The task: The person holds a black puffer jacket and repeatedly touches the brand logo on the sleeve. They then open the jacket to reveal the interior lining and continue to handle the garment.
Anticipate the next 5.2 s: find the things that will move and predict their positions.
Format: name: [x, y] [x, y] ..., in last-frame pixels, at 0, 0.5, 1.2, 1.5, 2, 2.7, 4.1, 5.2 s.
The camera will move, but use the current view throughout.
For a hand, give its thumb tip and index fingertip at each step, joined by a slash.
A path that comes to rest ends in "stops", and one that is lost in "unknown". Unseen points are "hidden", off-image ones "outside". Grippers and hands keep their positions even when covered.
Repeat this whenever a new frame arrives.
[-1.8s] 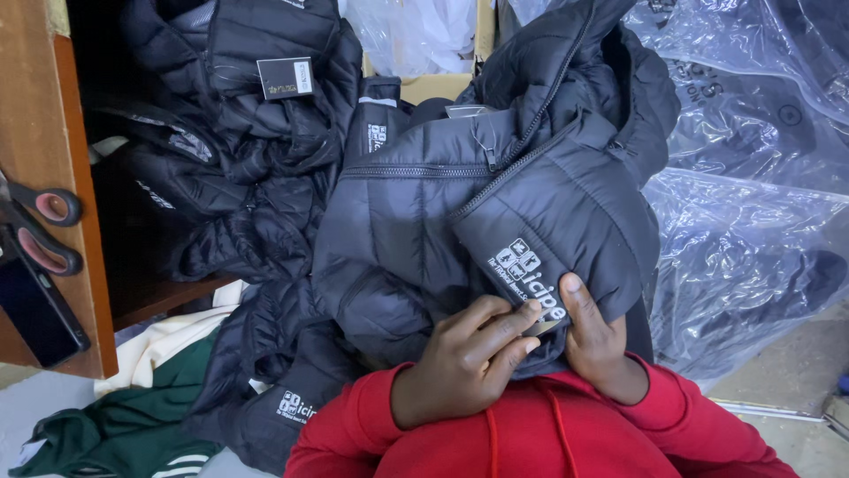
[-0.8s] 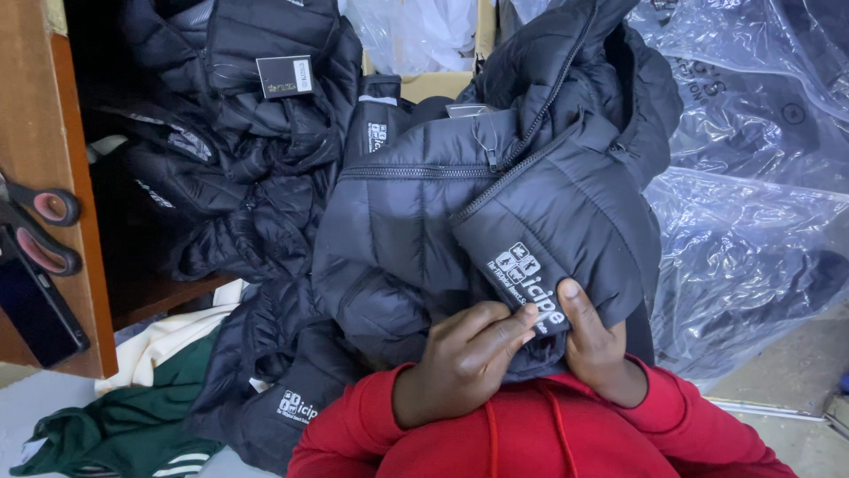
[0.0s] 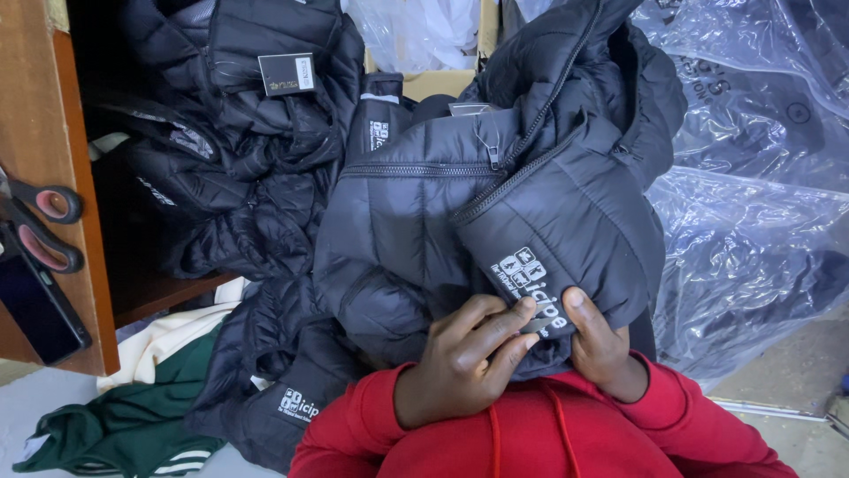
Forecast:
left hand: [532, 343]/[530, 310] [529, 340]/[531, 309] [526, 336]/[530, 315] [526, 332]/[530, 313] [526, 340]/[525, 310] [528, 333]/[527, 301] [537, 336]/[535, 307] [511, 337]/[529, 325]
right hand: [574, 290]/[569, 261] [570, 310]/[575, 299] [576, 296]/[565, 268] [571, 297]/[566, 274] [575, 295]/[565, 268] [582, 296]/[557, 262] [572, 304]/[571, 294] [564, 311]/[552, 283]

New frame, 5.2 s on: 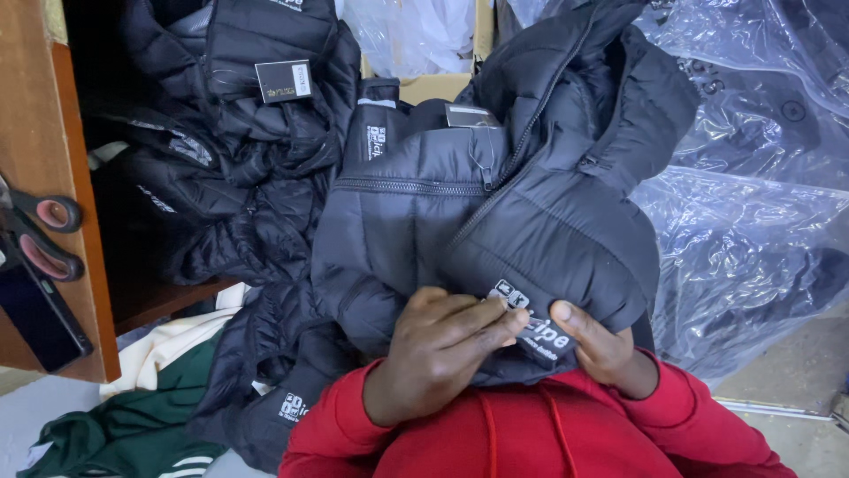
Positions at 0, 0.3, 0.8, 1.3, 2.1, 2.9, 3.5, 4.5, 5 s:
right hand: [561, 312]/[549, 284] [565, 315]/[553, 291] [558, 313]/[547, 290] [561, 315]/[550, 290] [562, 313]/[553, 296] [560, 315]/[549, 304] [559, 321]/[548, 309] [553, 318]/[540, 307] [552, 317]/[537, 310]

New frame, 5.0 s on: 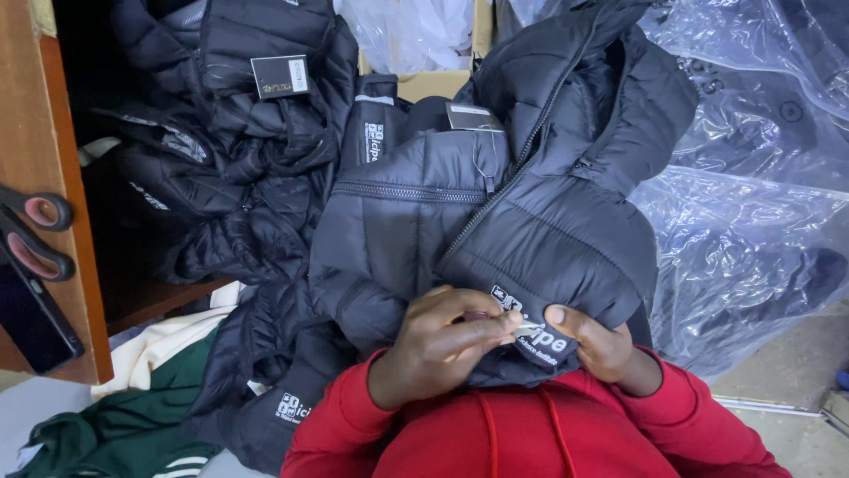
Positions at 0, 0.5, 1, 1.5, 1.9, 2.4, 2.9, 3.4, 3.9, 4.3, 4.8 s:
black hooded puffer jacket with white logo: [505, 208] [504, 207] [504, 203] [503, 202] [501, 203] [503, 201] [502, 203] [502, 196] [507, 190] [511, 195] [510, 197]
small thread snips: [511, 327] [509, 327] [516, 328] [513, 330] [509, 330] [495, 325] [472, 317] [506, 329] [503, 324] [519, 319] [519, 317]
left hand: [512, 340]/[519, 328] [513, 336]/[518, 330] [516, 338]/[520, 329] [516, 338]/[523, 330] [515, 336]/[520, 324] [506, 336]/[509, 308] [499, 342]/[492, 263] [526, 346]/[519, 292] [521, 342]/[517, 297] [534, 334]/[530, 293] [533, 333]/[532, 291]
right hand: [553, 317]/[538, 310] [555, 319]/[543, 307] [558, 309]/[538, 295] [564, 314]/[550, 287] [568, 312]/[561, 288] [573, 309]/[557, 279] [570, 309]/[553, 277] [570, 306]/[558, 308] [574, 307]/[565, 285] [572, 303]/[566, 306] [572, 326]/[573, 286]

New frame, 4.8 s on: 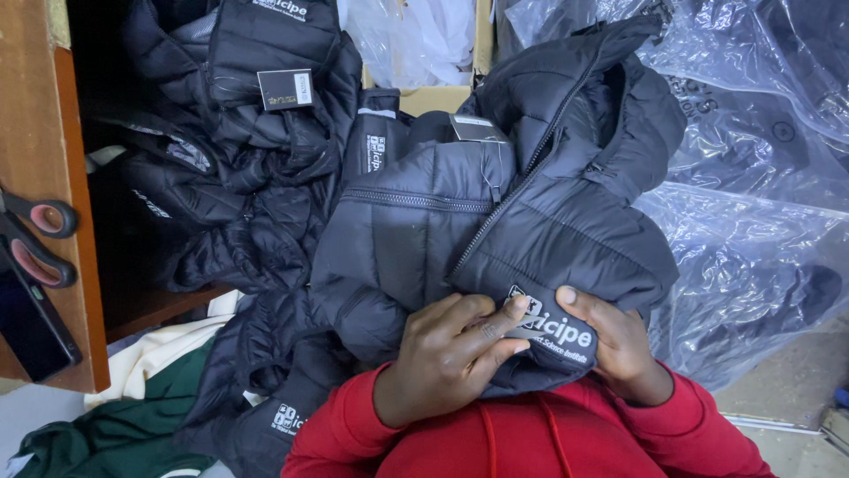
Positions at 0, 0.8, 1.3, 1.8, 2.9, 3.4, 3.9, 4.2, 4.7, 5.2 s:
left hand: [527, 349]/[526, 307] [520, 348]/[521, 312] [524, 346]/[521, 312] [516, 339]/[520, 312] [519, 346]/[510, 315] [518, 346]/[512, 313] [515, 337]/[513, 313] [513, 337]/[508, 314] [520, 338]/[510, 311] [510, 341]/[499, 308]
right hand: [567, 341]/[569, 301] [568, 347]/[568, 307] [566, 349]/[568, 309] [572, 342]/[566, 310] [564, 303]/[564, 259] [567, 303]/[552, 275] [565, 297]/[553, 279] [571, 303]/[560, 294] [565, 303]/[554, 276] [577, 300]/[566, 260]

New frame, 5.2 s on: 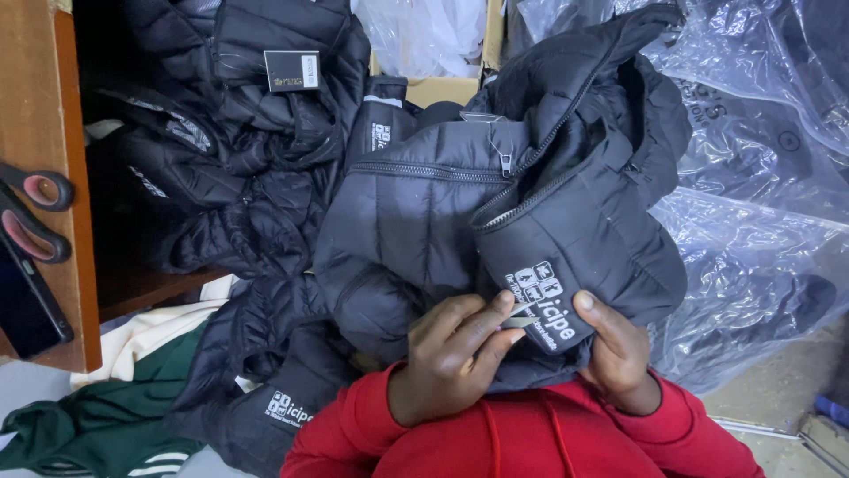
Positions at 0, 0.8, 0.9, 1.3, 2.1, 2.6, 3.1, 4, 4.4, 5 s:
right hand: [583, 300]/[573, 259] [596, 302]/[566, 277] [594, 307]/[568, 274] [592, 309]/[567, 271] [595, 311]/[568, 273] [595, 311]/[563, 274] [583, 315]/[547, 285] [576, 311]/[539, 277] [583, 312]/[531, 298] [580, 317]/[532, 298]

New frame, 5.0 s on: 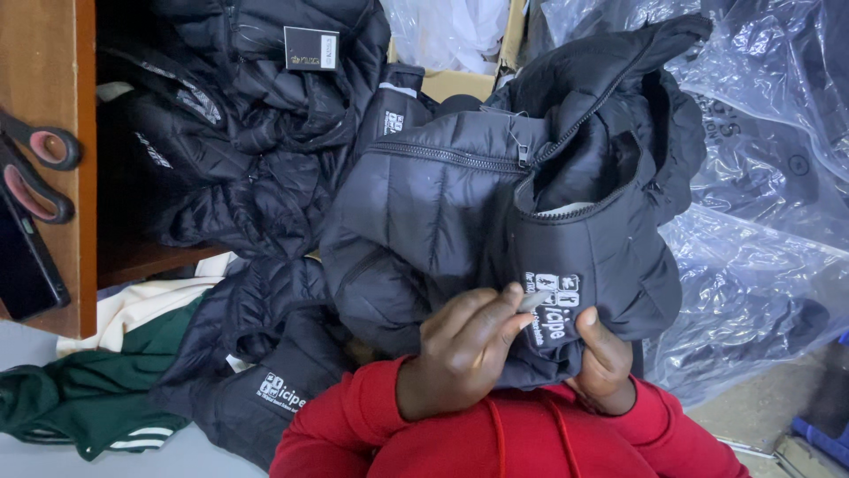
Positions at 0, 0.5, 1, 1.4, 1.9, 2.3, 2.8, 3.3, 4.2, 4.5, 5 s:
small thread snips: [524, 305] [527, 311] [520, 301] [516, 300] [517, 296] [516, 293] [505, 301] [509, 306] [516, 302] [516, 302] [510, 300]
left hand: [529, 325]/[518, 298] [535, 326]/[524, 294] [517, 316]/[524, 290] [521, 316]/[511, 286] [521, 313]/[513, 288] [516, 308]/[512, 288] [505, 315]/[515, 290] [509, 321]/[521, 295] [509, 312]/[521, 296] [499, 310]/[526, 298] [493, 308]/[518, 301]
right hand: [589, 318]/[540, 296] [586, 317]/[551, 281] [586, 312]/[559, 270] [575, 319]/[533, 291] [573, 319]/[546, 284] [572, 318]/[532, 296] [585, 315]/[560, 270] [588, 312]/[550, 290] [584, 312]/[549, 287] [586, 312]/[553, 290] [579, 318]/[550, 299]

